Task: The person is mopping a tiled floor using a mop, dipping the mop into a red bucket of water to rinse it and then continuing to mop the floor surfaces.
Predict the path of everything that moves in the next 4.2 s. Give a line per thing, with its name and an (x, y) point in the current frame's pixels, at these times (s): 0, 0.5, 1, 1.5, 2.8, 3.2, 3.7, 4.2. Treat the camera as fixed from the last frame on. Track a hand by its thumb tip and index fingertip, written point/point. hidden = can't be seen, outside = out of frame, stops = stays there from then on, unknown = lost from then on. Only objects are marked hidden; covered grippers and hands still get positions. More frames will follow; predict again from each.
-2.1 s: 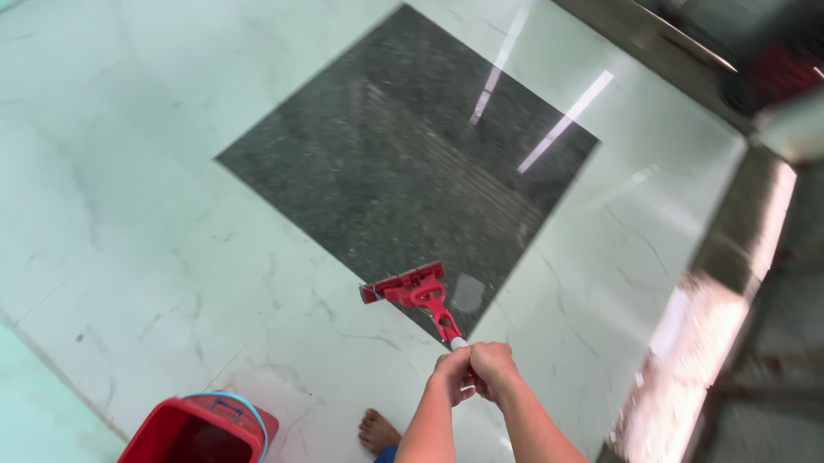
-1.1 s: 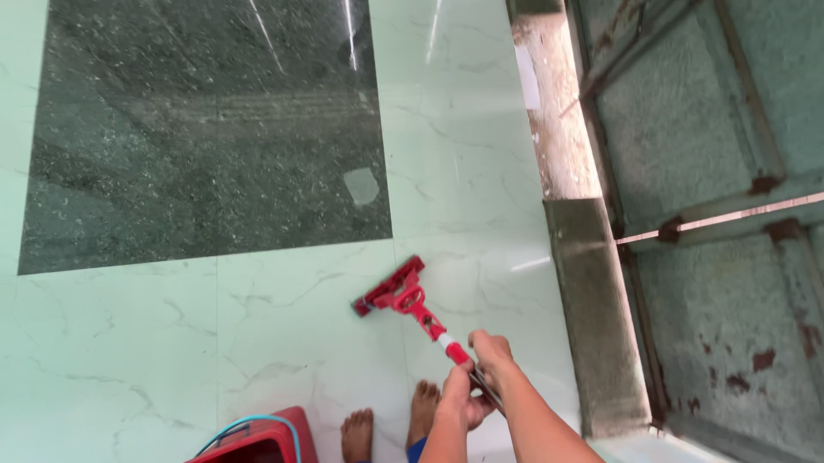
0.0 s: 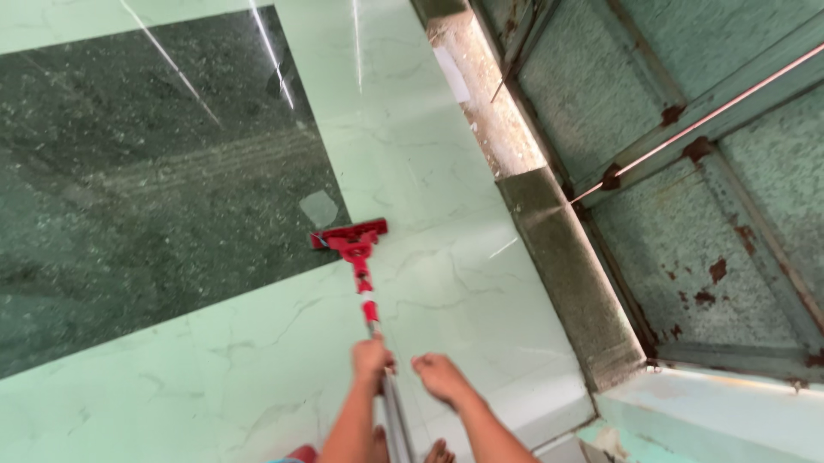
red sponge mop with metal handle: (369, 310) (362, 278) (362, 290) (357, 275) (371, 262) (374, 255) (336, 213) (284, 102)
left hand: (377, 332)/(387, 351) (369, 292)/(378, 306) (368, 313)/(376, 320) (368, 313)/(388, 329) (386, 284)/(395, 296) (392, 280)/(414, 299) (348, 258)/(339, 250) (311, 161)/(305, 160)
right hand: (410, 356)/(412, 366) (406, 357)/(385, 385) (390, 417)/(381, 405) (370, 370)/(371, 347) (417, 352)/(418, 341) (426, 343)/(424, 354) (357, 291)/(350, 302) (287, 143)/(284, 159)

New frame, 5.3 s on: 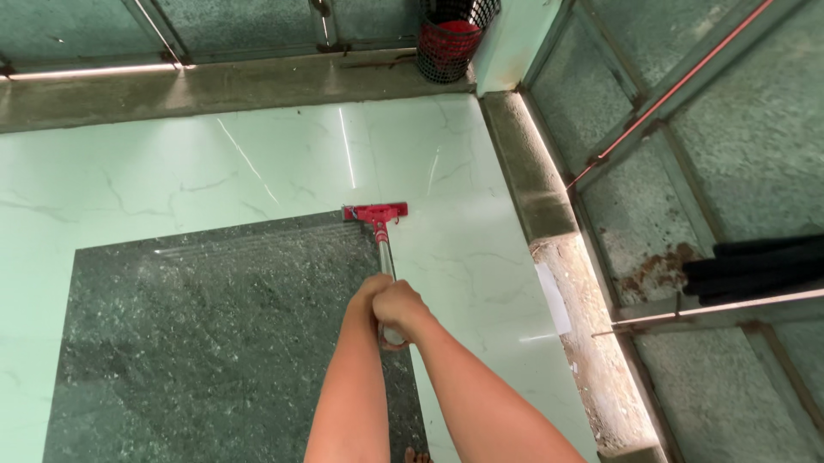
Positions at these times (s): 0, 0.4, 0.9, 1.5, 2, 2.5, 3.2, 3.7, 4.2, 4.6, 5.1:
red sponge mop with metal handle: (382, 243) (373, 175) (364, 111) (365, 94) (365, 90) (371, 125) (391, 256) (393, 367) outside outside outside
left hand: (386, 281)/(378, 274) (382, 213)/(374, 210) (374, 159)/(367, 158) (377, 139)/(370, 138) (380, 139)/(372, 138) (389, 174)/(379, 176) (408, 286)/(399, 282) (411, 380)/(401, 368) outside/(398, 449) outside outside
right hand: (382, 305)/(384, 303) (373, 209)/(372, 217) (357, 123)/(358, 133) (360, 98)/(369, 113) (365, 103)/(374, 111) (374, 157)/(378, 165) (402, 339)/(408, 329) outside outside outside outside

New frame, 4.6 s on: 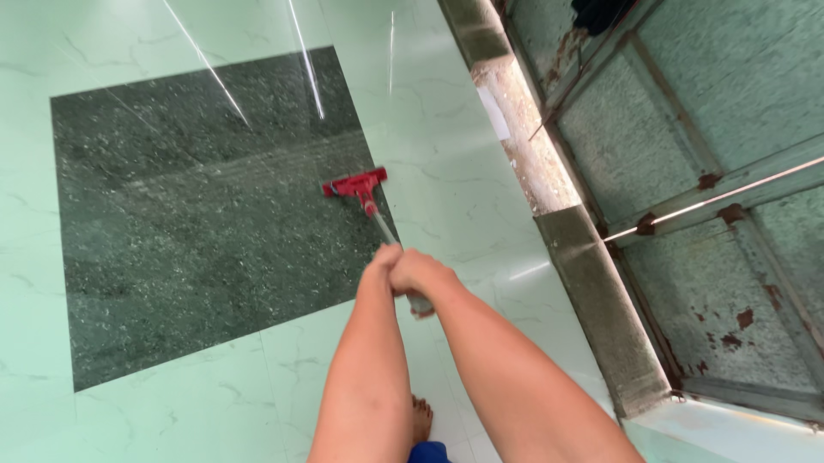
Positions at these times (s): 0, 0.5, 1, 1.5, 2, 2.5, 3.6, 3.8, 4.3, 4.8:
red sponge mop with metal handle: (375, 215) (375, 265) (373, 241) (337, 186) (303, 125) (289, 77) outside outside outside outside
left hand: (393, 242)/(381, 240) (398, 288)/(386, 284) (401, 263)/(400, 266) (364, 215)/(364, 216) (332, 169)/(333, 173) (315, 127)/(310, 132) (278, 6)/(278, 14) outside outside outside
right hand: (386, 292)/(398, 282) (390, 353)/(399, 359) (406, 299)/(407, 308) (351, 236)/(357, 237) (308, 163)/(310, 172) (289, 109)/(286, 118) outside outside outside outside

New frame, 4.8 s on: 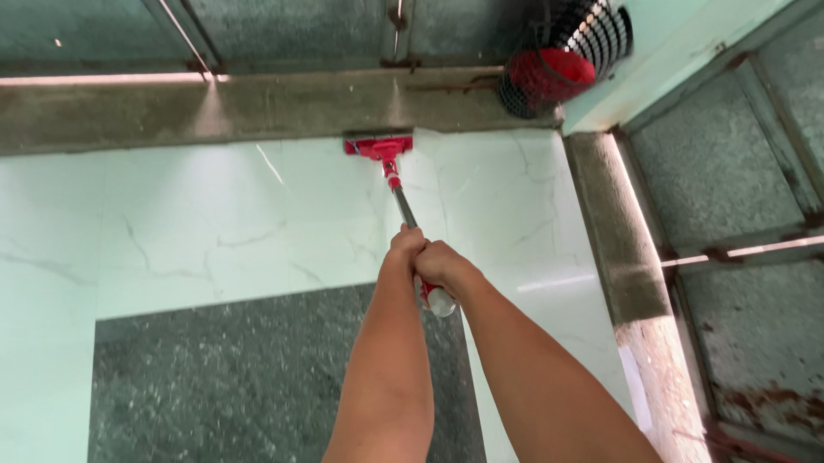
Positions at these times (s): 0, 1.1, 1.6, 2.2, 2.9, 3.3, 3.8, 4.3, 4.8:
red sponge mop with metal handle: (398, 192) (423, 455) outside outside outside outside outside (366, 451) (361, 341)
left hand: (417, 236)/(407, 228) (438, 457)/(421, 434) outside outside outside outside outside (386, 441)/(376, 420) (378, 356)/(370, 343)
right hand: (413, 259)/(411, 272) outside outside outside outside outside outside outside outside/(372, 447)

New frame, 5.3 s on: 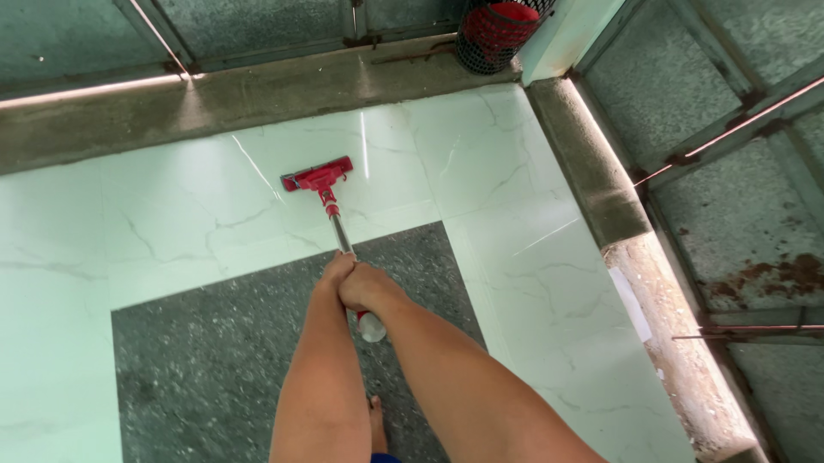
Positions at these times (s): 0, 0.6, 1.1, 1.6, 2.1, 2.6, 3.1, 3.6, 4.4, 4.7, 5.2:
red sponge mop with metal handle: (335, 217) (303, 141) (299, 142) (331, 233) (375, 350) (388, 457) outside outside (293, 348) (274, 285) (252, 208)
left hand: (352, 258)/(345, 257) (332, 185)/(326, 185) (323, 182)/(314, 179) (364, 271)/(354, 262) (391, 370)/(390, 360) outside/(398, 444) outside outside (320, 368)/(319, 356) (303, 317)/(302, 305) (281, 248)/(279, 238)
right hand: (340, 291)/(348, 286) (300, 184)/(310, 189) (285, 184)/(298, 179) (334, 320)/(349, 292) outside/(424, 419) outside outside outside outside/(306, 430) (268, 388)/(289, 356) (239, 279)/(254, 256)

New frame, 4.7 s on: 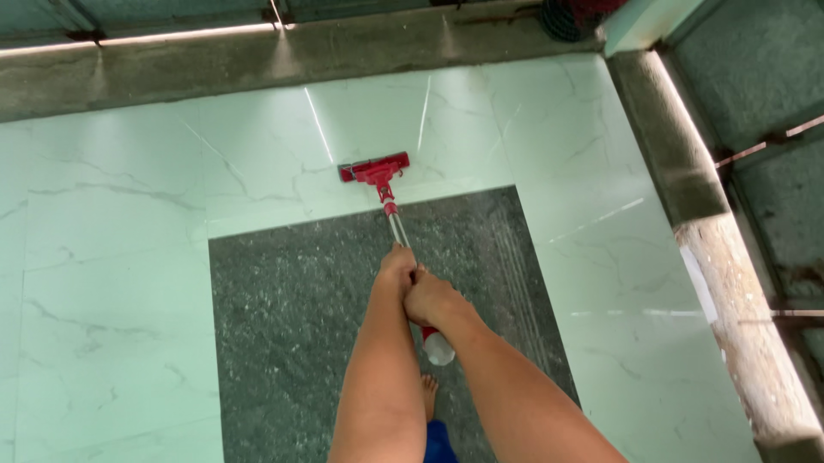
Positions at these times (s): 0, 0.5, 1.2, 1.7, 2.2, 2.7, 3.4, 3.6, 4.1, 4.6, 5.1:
red sponge mop with metal handle: (393, 215) (374, 142) (352, 73) (352, 74) (358, 129) (368, 223) (391, 358) (402, 393) (408, 421) (397, 376) (359, 269)
left hand: (405, 253)/(400, 244) (385, 187)/(380, 180) (373, 121)/(369, 121) (367, 130)/(365, 131) (377, 168)/(375, 168) (384, 257)/(378, 246) (411, 384)/(399, 362) (419, 418)/(404, 394) (431, 436)/(418, 410) (418, 389)/(405, 371) (381, 305)/(371, 288)
right hand: (410, 296)/(418, 274) (384, 196)/(388, 180) (367, 107)/(372, 99) (351, 101)/(361, 101) (372, 171)/(377, 164) (389, 312)/(388, 283) outside/(416, 455) outside outside outside (370, 365)/(376, 360)

